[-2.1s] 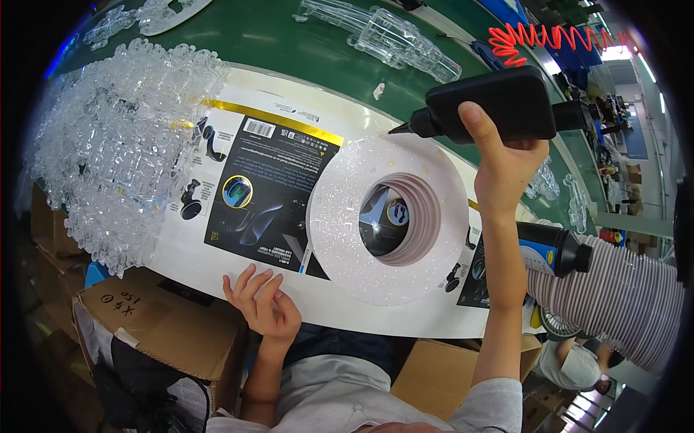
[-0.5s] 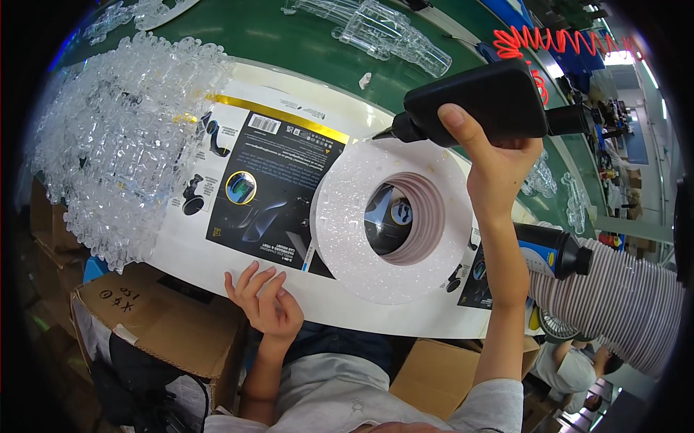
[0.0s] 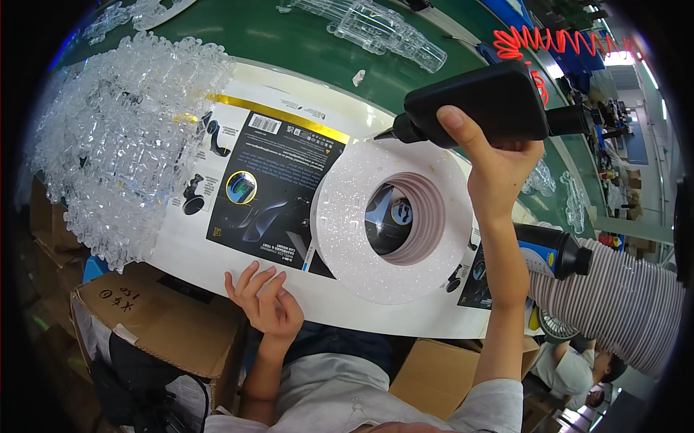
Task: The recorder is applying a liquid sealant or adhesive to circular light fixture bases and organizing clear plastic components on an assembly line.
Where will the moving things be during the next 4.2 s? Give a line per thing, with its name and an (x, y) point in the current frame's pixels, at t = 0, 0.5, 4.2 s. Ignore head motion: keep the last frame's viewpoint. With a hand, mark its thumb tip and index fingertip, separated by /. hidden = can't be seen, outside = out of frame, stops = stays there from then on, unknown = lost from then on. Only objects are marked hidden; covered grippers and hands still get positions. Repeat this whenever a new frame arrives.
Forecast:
black glue bottle with nozzle: (470, 106) (476, 106) (501, 167)
right hand: (434, 119)/(462, 98) (444, 114)/(467, 94) (467, 181)/(520, 130)

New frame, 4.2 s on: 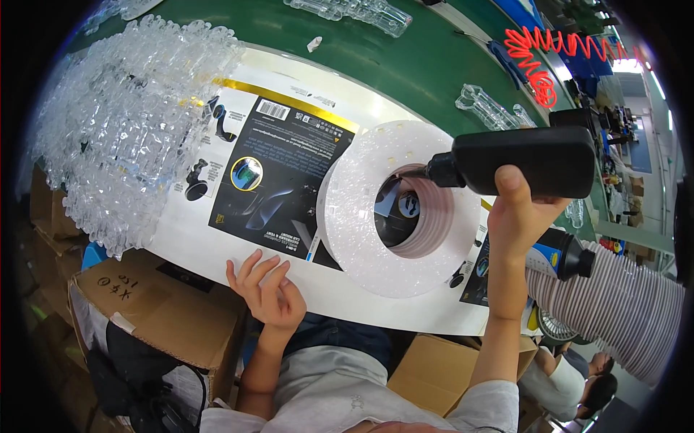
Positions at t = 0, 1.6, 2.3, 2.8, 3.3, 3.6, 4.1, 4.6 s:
black glue bottle with nozzle: (515, 163) (480, 178) (499, 191) (476, 206) (469, 208) (468, 208) (487, 209) (492, 208)
right hand: (481, 176)/(534, 129) (435, 209)/(481, 148) (452, 223)/(512, 157) (431, 233)/(482, 170) (425, 225)/(467, 177) (423, 225)/(466, 177) (435, 238)/(493, 170) (446, 227)/(509, 160)

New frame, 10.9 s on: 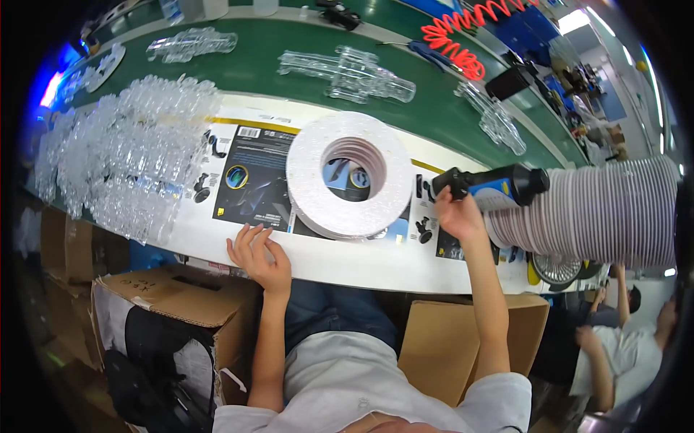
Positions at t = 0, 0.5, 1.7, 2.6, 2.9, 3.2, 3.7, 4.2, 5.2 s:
large clear plastic piece: hidden hidden hidden (183, 152) (328, 201) (370, 168) (397, 117) (389, 118) (386, 117)
left hand: (264, 241)/(268, 231) (263, 237)/(265, 229) (186, 167)/(169, 148) (163, 182)/(161, 151) (277, 214)/(303, 177) (346, 189)/(374, 160) (238, 235)/(230, 215) (236, 237)/(229, 218) (242, 234)/(238, 216)
right hand: (455, 181)/(447, 185) (448, 189)/(440, 190) (481, 241)/(468, 231) (359, 268)/(357, 218) (332, 227)/(321, 143) (375, 175)/(378, 121) (394, 128)/(405, 98) (387, 129)/(398, 98) (382, 133)/(396, 98)

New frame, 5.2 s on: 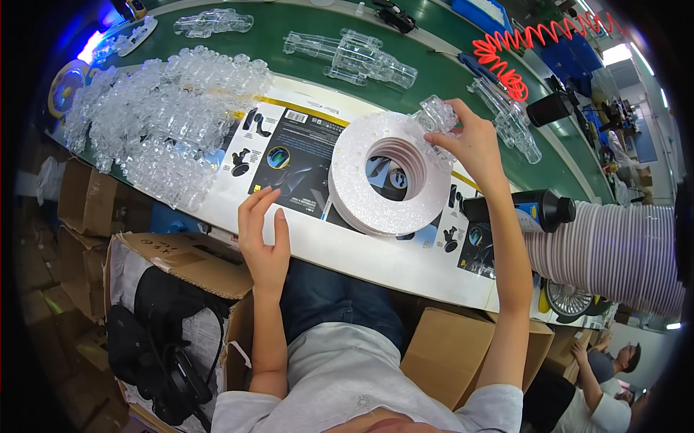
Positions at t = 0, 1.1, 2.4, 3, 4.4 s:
left hand: (278, 211)/(278, 193) (286, 214)/(287, 196) (318, 239)/(323, 222) (320, 233)/(323, 214) (114, 127)/(106, 113)
right hand: (429, 138)/(446, 106) (427, 138)/(441, 104) (535, 168)/(524, 120) (396, 301)/(410, 259) (458, 266)/(479, 236)

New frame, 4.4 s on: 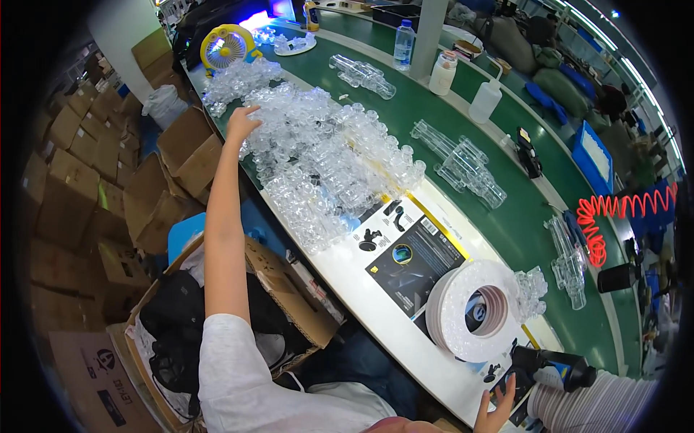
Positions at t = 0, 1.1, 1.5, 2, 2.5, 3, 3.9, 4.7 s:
small clear plastic piece: hidden (422, 231) (450, 219) (447, 221) (448, 221) (450, 223) (505, 266) hidden
left hand: (260, 123)/(258, 105) (464, 268)/(465, 244) (493, 269)/(498, 248) (492, 271)/(498, 253) (492, 272)/(497, 253) (491, 271)/(498, 254) (250, 83)/(243, 75) (221, 119)/(214, 107)
right hand: (486, 395)/(513, 378) (467, 409)/(498, 394) (450, 413)/(481, 400) (454, 413)/(483, 399) (454, 412)/(482, 398) (455, 410)/(481, 397) (457, 405)/(471, 397) (522, 329)/(530, 318)

